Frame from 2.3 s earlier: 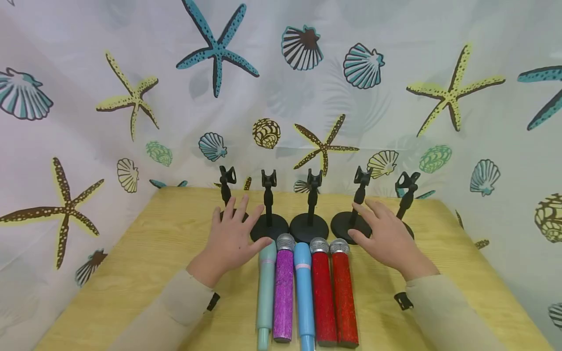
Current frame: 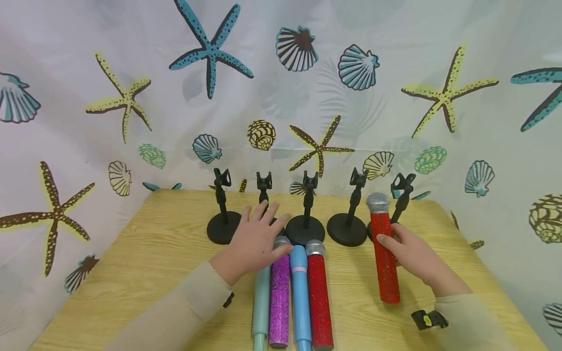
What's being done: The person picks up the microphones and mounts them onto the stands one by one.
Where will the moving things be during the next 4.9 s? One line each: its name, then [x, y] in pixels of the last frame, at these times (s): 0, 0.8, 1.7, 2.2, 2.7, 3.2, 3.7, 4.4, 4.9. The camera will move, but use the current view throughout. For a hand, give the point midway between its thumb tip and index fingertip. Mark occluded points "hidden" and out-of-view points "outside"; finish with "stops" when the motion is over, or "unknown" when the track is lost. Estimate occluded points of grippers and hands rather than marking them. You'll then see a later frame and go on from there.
orange-red glitter microphone: [385, 250] [427, 228] [442, 219] [443, 219] [443, 217] [439, 213] [427, 208] [388, 195] [370, 194]
black microphone stand: [400, 206] [400, 206] [400, 206] [398, 217] [399, 222] [396, 236] [382, 250] [363, 262] [356, 265]
left hand: [293, 228] [349, 228] [393, 193] [403, 193] [407, 200] [405, 213] [390, 230] [371, 243] [362, 245]
right hand: [374, 231] [419, 211] [435, 206] [437, 207] [436, 205] [432, 200] [421, 196] [384, 188] [365, 188]

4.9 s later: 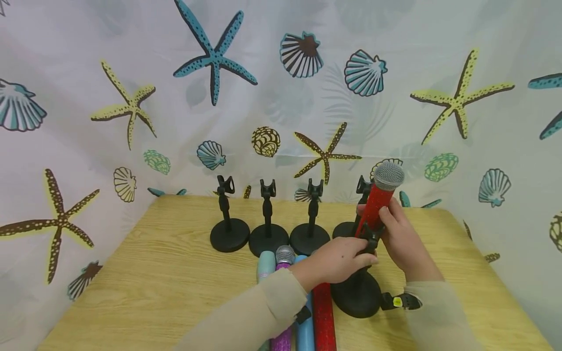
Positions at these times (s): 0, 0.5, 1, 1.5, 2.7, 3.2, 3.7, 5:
orange-red glitter microphone: [377, 203] [374, 205] [376, 207] [379, 213] stops
right hand: [372, 197] [361, 210] [360, 212] [360, 217] [378, 222] [359, 278] stops

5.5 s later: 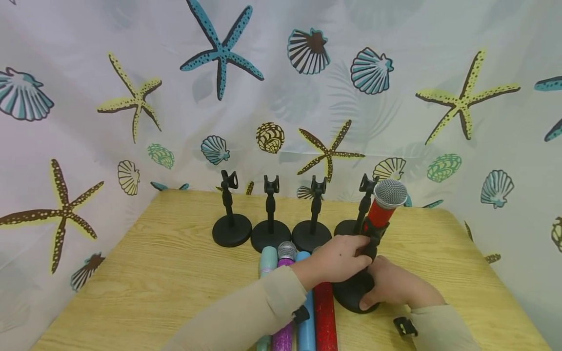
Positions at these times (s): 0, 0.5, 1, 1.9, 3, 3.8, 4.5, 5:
orange-red glitter microphone: [381, 214] [381, 214] [381, 214] [379, 209] [389, 179] stops
black microphone stand: [362, 276] [362, 277] [361, 273] [363, 271] [368, 255] stops
left hand: [370, 252] [372, 249] [371, 245] [371, 242] [381, 217] stops
right hand: [357, 278] [358, 280] [356, 263] [364, 250] [365, 251] [360, 251] [361, 251] [366, 250]

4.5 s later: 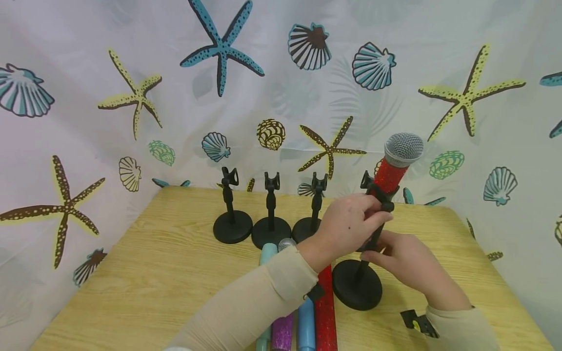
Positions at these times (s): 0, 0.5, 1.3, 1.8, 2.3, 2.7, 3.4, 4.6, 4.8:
orange-red glitter microphone: [390, 175] [390, 175] [390, 176] [391, 177] [391, 178] [392, 177] [391, 178] [397, 180] [414, 179]
black microphone stand: [368, 251] [368, 251] [368, 251] [369, 251] [369, 251] [370, 250] [370, 252] [377, 249] [392, 247]
left hand: [382, 216] [382, 215] [382, 215] [383, 215] [383, 216] [382, 217] [376, 224] [353, 303] [362, 302]
right hand: [362, 248] [366, 247] [368, 248] [365, 248] [365, 248] [361, 247] [360, 250] [365, 283] [376, 281]

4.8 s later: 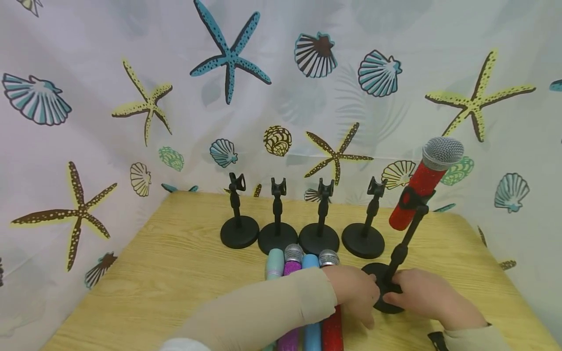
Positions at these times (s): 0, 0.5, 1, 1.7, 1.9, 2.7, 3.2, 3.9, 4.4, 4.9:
orange-red glitter microphone: [421, 184] [450, 176] [450, 160] [443, 153] stops
red glitter microphone: [332, 327] [332, 327] [332, 327] [332, 327] [332, 327] [332, 327] [332, 327] [331, 306] [362, 269] [394, 236]
black microphone stand: [400, 253] [425, 241] [424, 221] [423, 211] stops
left hand: [370, 309] [393, 299] [400, 273] [398, 256] [396, 258] [351, 251] [315, 251] [304, 248] [316, 232] [349, 221]
right hand: [383, 288] [403, 273] [405, 251] [408, 240] [406, 241] [366, 255] [340, 273] [329, 281] [354, 241] [387, 215]

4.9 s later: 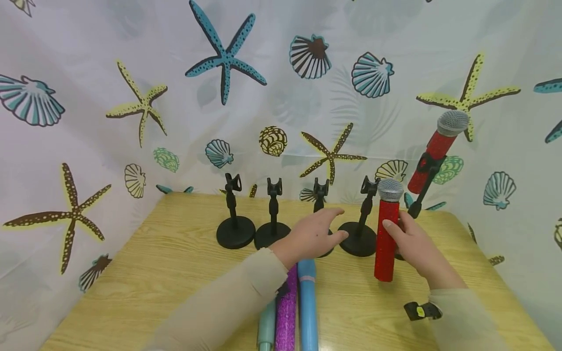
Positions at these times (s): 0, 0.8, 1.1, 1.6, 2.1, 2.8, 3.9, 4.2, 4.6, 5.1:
red glitter microphone: [387, 232] [395, 217] [396, 214] [396, 207] [390, 201] [377, 190] [374, 186] [373, 189] [375, 193] [376, 194]
black microphone stand: [365, 210] [366, 212] [366, 216] [364, 226] [361, 243] [359, 255] stops
left hand: [344, 220] [368, 200] [369, 202] [368, 210] [365, 222] [364, 234] stops
right hand: [381, 213] [391, 204] [392, 202] [391, 197] [386, 192] [368, 189] [357, 190] [355, 195] [353, 197] [362, 197]

